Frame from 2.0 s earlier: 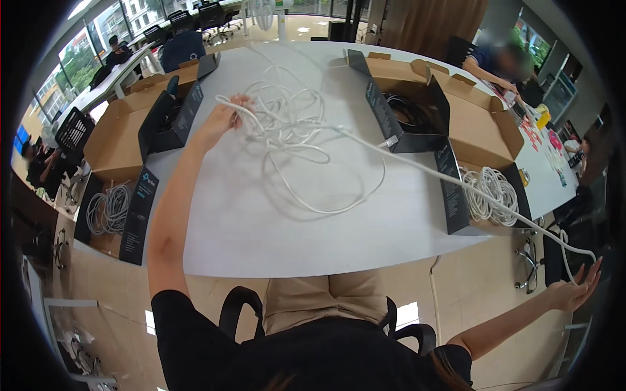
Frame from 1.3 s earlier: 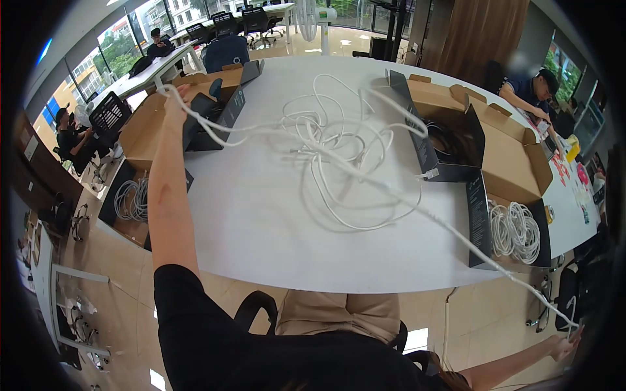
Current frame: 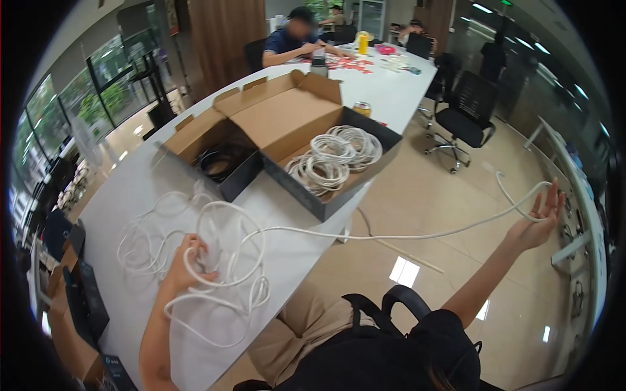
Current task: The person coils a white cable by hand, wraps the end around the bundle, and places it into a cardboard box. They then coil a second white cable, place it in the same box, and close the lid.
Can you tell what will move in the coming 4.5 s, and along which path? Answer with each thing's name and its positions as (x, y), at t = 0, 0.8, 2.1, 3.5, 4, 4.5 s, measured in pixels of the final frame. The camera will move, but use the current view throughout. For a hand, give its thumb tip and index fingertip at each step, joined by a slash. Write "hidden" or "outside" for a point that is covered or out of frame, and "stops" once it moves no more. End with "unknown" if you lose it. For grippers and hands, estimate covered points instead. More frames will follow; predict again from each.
white cable: (240, 254) (180, 291) (233, 363) (159, 311) (169, 313) (172, 317)
left hand: (214, 277)/(206, 251) (126, 247)/(120, 236) (181, 311)/(182, 309) (96, 278)/(91, 270) (200, 358)/(190, 345) (237, 354)/(239, 343)
right hand: (555, 210)/(561, 193) (562, 192)/(561, 183) (557, 139)/(552, 113) (505, 147)/(494, 129) (326, 260)/(296, 238) (240, 330)/(210, 324)

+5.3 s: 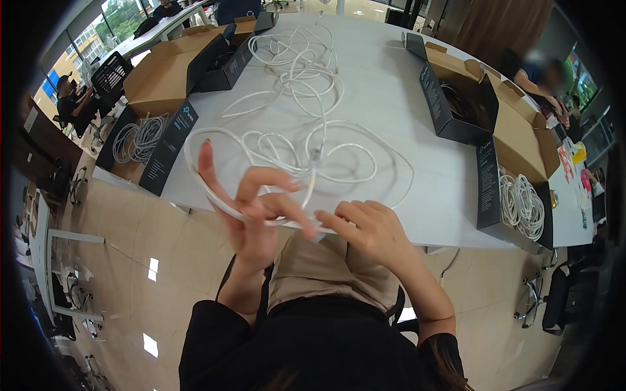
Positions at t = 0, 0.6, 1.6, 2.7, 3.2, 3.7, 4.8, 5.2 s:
white cable: (293, 171) (314, 188) (287, 135) (310, 161) (290, 159) (327, 158) (82, 147) (65, 202)
left hand: (247, 224)/(224, 142) (318, 290)/(321, 275) (320, 166)/(318, 139) (301, 123)/(300, 197) (221, 208)/(217, 255) (276, 103)/(301, 125) (54, 186)/(56, 193) (54, 219)/(56, 228)
right hand: (344, 229)/(329, 214) (354, 235)/(370, 212) (337, 184)/(334, 156) (376, 130)/(367, 111) (312, 135)/(289, 146) (366, 108)/(354, 121) (431, 77)/(421, 84) (454, 66)/(448, 69)

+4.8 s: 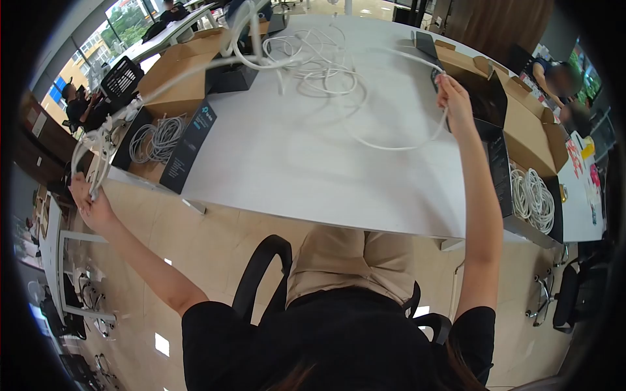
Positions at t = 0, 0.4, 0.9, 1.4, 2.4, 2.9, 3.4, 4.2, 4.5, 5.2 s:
white cable: (108, 142) (87, 197) (138, 155) (190, 138) (294, 132) (313, 148) (252, 98) (229, 174) (160, 215) (130, 235)
left hand: (71, 184)/(73, 191) (70, 218)/(72, 226) (97, 181)/(104, 181) (133, 165)/(153, 166) (310, 146)/(308, 124) (307, 153)/(308, 144) (213, 115)/(223, 100) (225, 192)/(236, 177) (135, 236)/(147, 222) (115, 253)/(128, 251)
right hand: (443, 76)/(434, 82) (464, 64)/(458, 68) (412, 77)/(407, 73) (282, 193)/(265, 176) (459, 142)/(431, 111) (458, 51)/(411, 27) (297, 113)/(298, 111) (468, 47)/(461, 57) (519, 72)/(513, 79) (533, 55)/(526, 55)

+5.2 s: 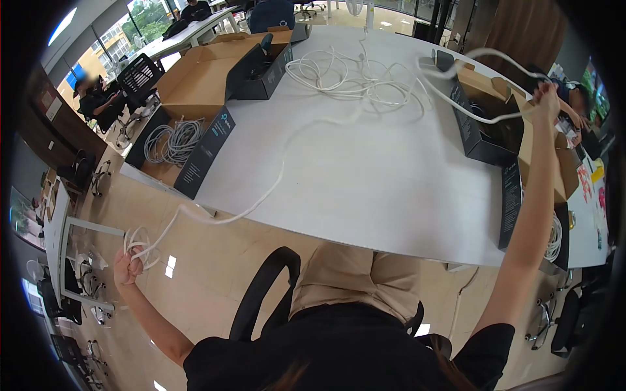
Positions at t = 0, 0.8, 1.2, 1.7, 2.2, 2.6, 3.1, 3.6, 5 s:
white cable: (145, 244) (327, 170) (337, 190) (336, 218) (238, 181) (282, 186) (180, 192) (196, 131) (398, 199)
left hand: (123, 252)/(137, 250) (278, 161)/(316, 173) (285, 189)/(306, 212) (312, 224)/(328, 243) (167, 170)/(181, 181) (216, 162)/(225, 177) (143, 187)/(144, 195) (156, 153)/(168, 137) (347, 214)/(372, 197)
right hand: (552, 81)/(544, 80) (360, 147)/(348, 151) (373, 183)/(352, 164) (348, 203)/(347, 191) (349, 192)/(350, 196) (387, 145)/(373, 150) (504, 150)/(491, 156) (431, 175)/(425, 146) (437, 218)/(424, 211)

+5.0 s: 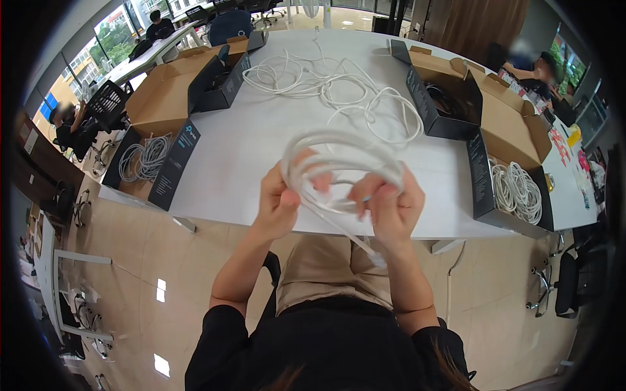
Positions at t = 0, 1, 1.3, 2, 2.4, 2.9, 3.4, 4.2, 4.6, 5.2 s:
white cable: (337, 171) (456, 184) (383, 202) (354, 201) (328, 194) (217, 204) (147, 189) (284, 217) (288, 236) (271, 224)
left hand: (288, 190)/(317, 175) (326, 177)/(343, 178) (313, 178)/(325, 176) (314, 181)/(329, 175) (302, 194)/(309, 205) (175, 195)/(182, 206) (127, 220)/(133, 227) (218, 233)/(270, 257) (246, 263)/(291, 262) (221, 238)/(234, 264)
right hand: (380, 183)/(368, 180) (483, 190)/(467, 190) (403, 195)/(404, 182) (380, 195)/(377, 182) (341, 185)/(333, 169) (368, 130)/(361, 100) (408, 119)/(405, 107) (291, 216)/(293, 206) (294, 234)/(311, 215) (347, 150)/(354, 154)

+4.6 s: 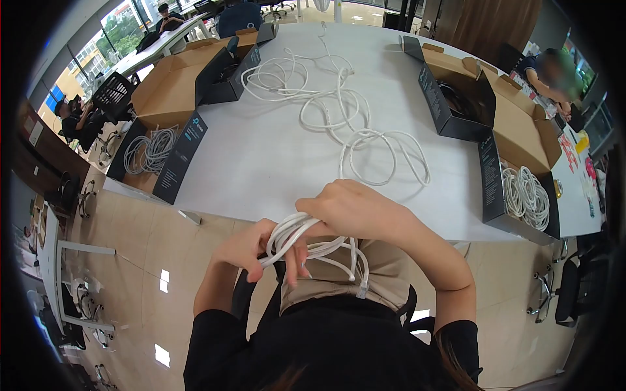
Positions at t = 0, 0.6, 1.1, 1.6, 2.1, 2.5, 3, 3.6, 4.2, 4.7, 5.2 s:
white cable: (298, 237) (280, 224) (233, 157) (313, 172) (298, 228) (143, 246) (108, 299) (165, 387) (83, 301) (119, 248) (158, 206)
white cable: (281, 78) (281, 78) (281, 78) (281, 78) (281, 78) (295, 99) (304, 81) (309, 90) (305, 89) (177, 125) (177, 125)
left hand: (254, 266)/(300, 263) (227, 238)/(241, 264) (247, 179)/(267, 181) (322, 197)/(321, 204) (243, 246)/(247, 257) (120, 271)/(127, 274) (100, 319)/(103, 324) outside (88, 307)/(101, 316) (128, 258)/(144, 270) (182, 238)/(199, 231)
right hand: (304, 235)/(322, 215) (361, 148)/(367, 153) (328, 194)/(328, 166) (362, 191)/(371, 182) (339, 140)/(343, 119) (368, 103)/(356, 89) (400, 30)/(392, 21) (430, 22)/(430, 18) (353, 21)/(357, 21) (160, 190)/(140, 162) (180, 99)/(157, 103)

